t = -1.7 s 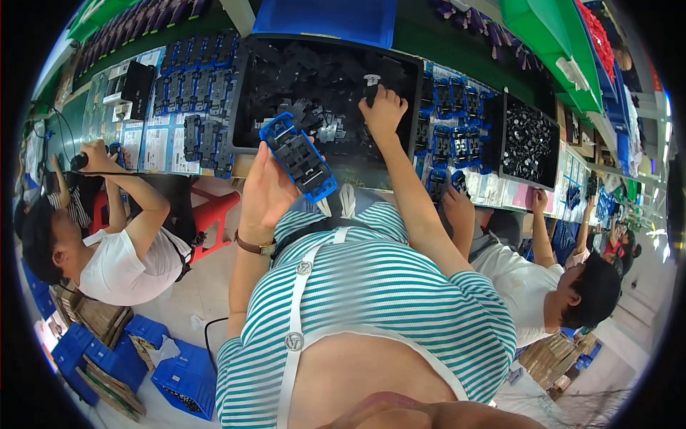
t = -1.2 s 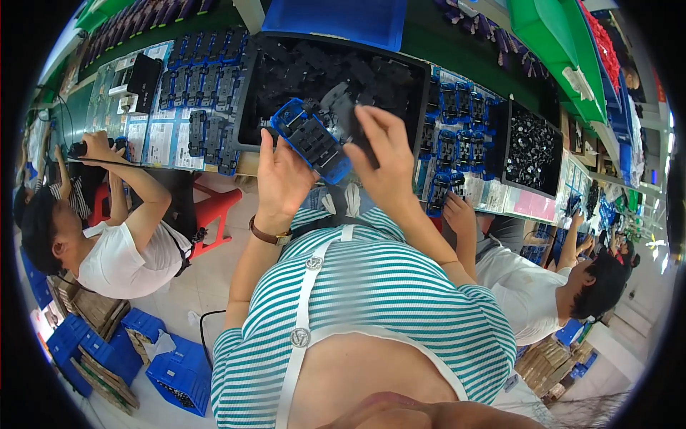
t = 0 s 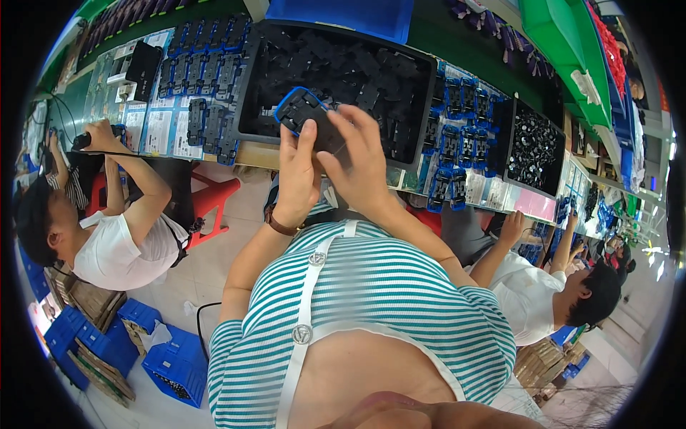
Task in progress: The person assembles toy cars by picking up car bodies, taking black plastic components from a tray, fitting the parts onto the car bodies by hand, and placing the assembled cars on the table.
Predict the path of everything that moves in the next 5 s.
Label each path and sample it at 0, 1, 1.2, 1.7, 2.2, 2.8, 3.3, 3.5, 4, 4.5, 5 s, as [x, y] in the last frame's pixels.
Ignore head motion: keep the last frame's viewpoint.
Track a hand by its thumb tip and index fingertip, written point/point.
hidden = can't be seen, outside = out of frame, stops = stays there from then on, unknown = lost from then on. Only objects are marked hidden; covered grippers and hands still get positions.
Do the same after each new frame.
blue toy car body: [304, 116] [312, 117] [309, 116] [279, 122] [166, 123] [194, 114] [189, 122] stops
black plastic chassis plate: [319, 129] [312, 121] [309, 119] [277, 128] [166, 123] [194, 114] [189, 122] stops
blue toy car body: [438, 189] [438, 189] [438, 189] [438, 189] [438, 189] [438, 189] [440, 187] [442, 195] [313, 131] [274, 138] [290, 132]
black plastic chassis plate: hidden hidden hidden hidden hidden hidden hidden hidden hidden [368, 105] [332, 128]
left hand: [305, 124]/[308, 107] [292, 117]/[294, 98] [290, 115]/[288, 98] [254, 105]/[255, 85] [167, 122]/[160, 118] [175, 109]/[173, 109] [253, 95]/[255, 88] [332, 131]/[334, 119] [276, 117]/[309, 113] [239, 130]/[270, 119] [250, 118]/[291, 109]
right hand: [327, 154]/[337, 114] [333, 148]/[340, 119] [330, 147]/[337, 119] [310, 156]/[321, 125] [274, 162]/[276, 143] [394, 197]/[408, 193] [424, 201]/[445, 203] [425, 207]/[447, 206] [353, 132]/[374, 118] [356, 113]/[381, 98] [325, 169]/[353, 122]

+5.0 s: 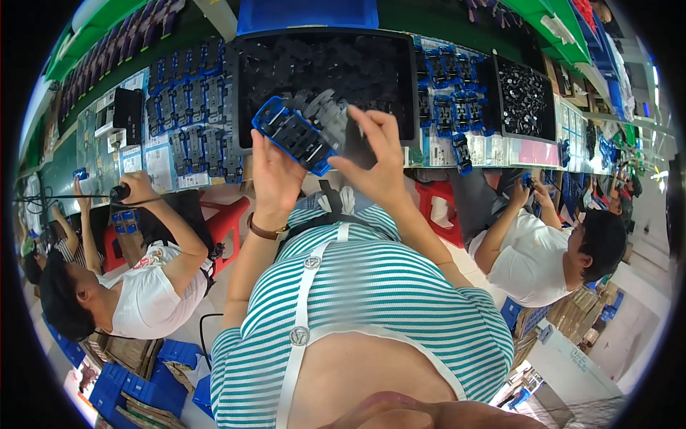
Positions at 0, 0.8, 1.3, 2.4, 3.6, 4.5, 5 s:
blue toy car body: [295, 135] [281, 136] [290, 143] [281, 138] [302, 152] [298, 152] [293, 151]
black plastic chassis plate: [334, 121] [293, 157] [290, 152] [269, 149] [295, 164] [290, 160] [289, 165]
left hand: [252, 131]/[289, 113] [289, 142]/[289, 128] [277, 139]/[280, 122] [255, 128]/[265, 122] [282, 145]/[290, 131] [306, 160]/[300, 141] [294, 149]/[290, 132]
right hand: [337, 161]/[354, 111] [303, 177]/[308, 127] [319, 163]/[321, 141] [310, 160]/[315, 131] [318, 159]/[322, 140] [313, 155]/[318, 137] [310, 157]/[315, 141]

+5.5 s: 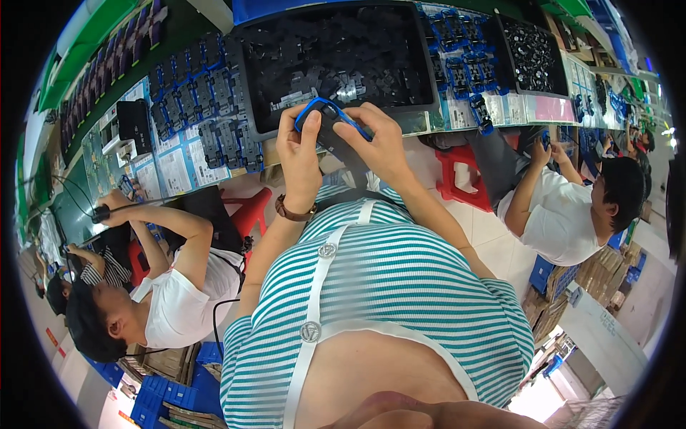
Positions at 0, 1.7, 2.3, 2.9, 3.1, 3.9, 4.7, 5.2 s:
blue toy car body: [332, 119] [181, 168] [194, 147] [208, 137] [208, 137] hidden hidden hidden
black plastic chassis plate: [331, 130] [181, 168] [194, 147] [208, 137] [208, 137] hidden hidden hidden
blue toy car body: [481, 114] [481, 114] [481, 114] [482, 120] [480, 109] [331, 105] stops
black plastic chassis plate: hidden hidden hidden hidden hidden [396, 46] [423, 57] [407, 64]
left hand: [315, 115]/[316, 109] [177, 165]/[173, 170] [187, 146]/[184, 152] [257, 92]/[257, 86] [346, 96]/[347, 87] [290, 109]/[309, 92] [281, 108]/[310, 87] [277, 108]/[311, 88]
right hand: [336, 131]/[344, 115] [376, 128]/[372, 113] [454, 131]/[453, 129] [491, 135]/[485, 135] [492, 126]/[485, 125] [389, 57]/[405, 41] [436, 62]/[409, 52] [432, 65]/[383, 59]

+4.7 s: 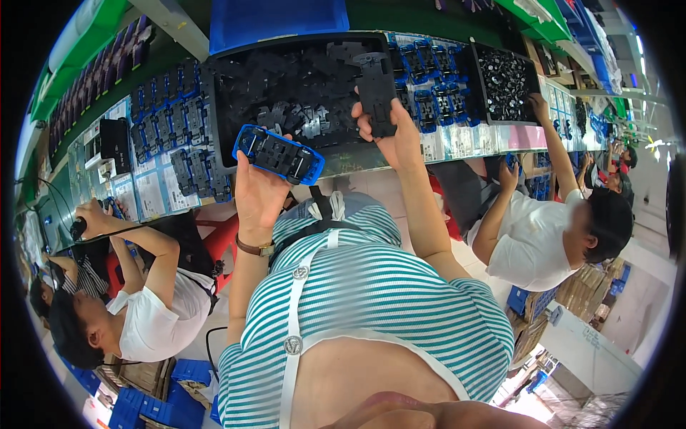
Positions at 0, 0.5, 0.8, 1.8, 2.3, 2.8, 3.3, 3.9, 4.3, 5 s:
blue toy car body: [279, 154] [272, 158] [269, 157] [256, 153] [266, 152] [269, 155] [268, 164] [276, 170] [276, 185] [283, 187]
black plastic chassis plate: [376, 99] [354, 110] [311, 131] [275, 163] [268, 156] [268, 160] [268, 169] [275, 172] [274, 185] [282, 188]
left hand: [236, 152]/[266, 130] [230, 154]/[264, 133] [232, 160]/[262, 134] [264, 157]/[265, 140] [247, 151]/[252, 127] [250, 156]/[258, 132] [249, 166]/[260, 141] [255, 168]/[267, 146] [258, 182]/[262, 156] [266, 183]/[272, 164]
right hand: [389, 104]/[362, 94] [379, 110]/[333, 104] [319, 156]/[331, 114] [285, 183]/[287, 140] [298, 170]/[307, 143] [305, 163]/[306, 146] [306, 172]/[305, 153] [310, 178]/[310, 158] [314, 189]/[311, 165] [318, 187]/[314, 174]

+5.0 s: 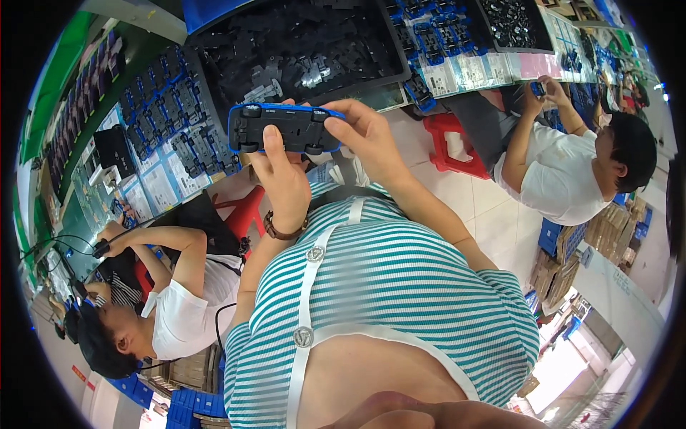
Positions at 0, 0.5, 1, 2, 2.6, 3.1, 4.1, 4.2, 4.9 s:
blue toy car body: [286, 125] [284, 116] [283, 111] [283, 108] [291, 107] [298, 113] [303, 120] [303, 120] [297, 113]
black plastic chassis plate: [286, 131] [284, 122] [281, 116] [287, 115] [293, 116] [359, 87] [299, 109] [297, 109] [367, 85]
left hand: [267, 127]/[272, 109] [279, 115]/[271, 99] [284, 113]/[266, 95] [240, 122]/[274, 99] [238, 121]/[278, 94] [232, 121]/[283, 88] [238, 128]/[286, 95] [238, 128]/[285, 94] [236, 118]/[278, 86]
right hand: [326, 122]/[320, 112] [321, 115]/[318, 105] [305, 120]/[310, 102] [303, 143]/[312, 100] [309, 146]/[319, 96] [364, 108]/[356, 71] [316, 145]/[332, 94] [316, 144]/[330, 94] [374, 128]/[389, 81]

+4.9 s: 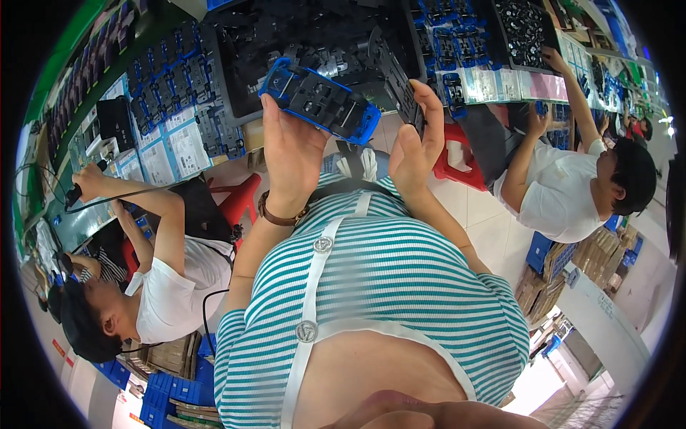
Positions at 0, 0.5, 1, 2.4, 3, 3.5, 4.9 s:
blue toy car body: [319, 102] [315, 100] [310, 99] [305, 97] [296, 94] [272, 99] [260, 122]
black plastic chassis plate: [397, 84] [342, 95] [318, 103] [303, 103] [294, 100] [271, 103] [259, 127]
left hand: [256, 98]/[303, 72] [245, 107]/[298, 76] [278, 102]/[302, 81] [289, 95]/[282, 73] [272, 88]/[279, 70] [236, 100]/[243, 87] [238, 127]/[238, 111]
right hand: [400, 127]/[417, 83] [350, 138]/[380, 93] [330, 139]/[353, 94] [336, 113]/[334, 88] [320, 121]/[324, 90] [298, 118]/[300, 93] [277, 133]/[279, 114]

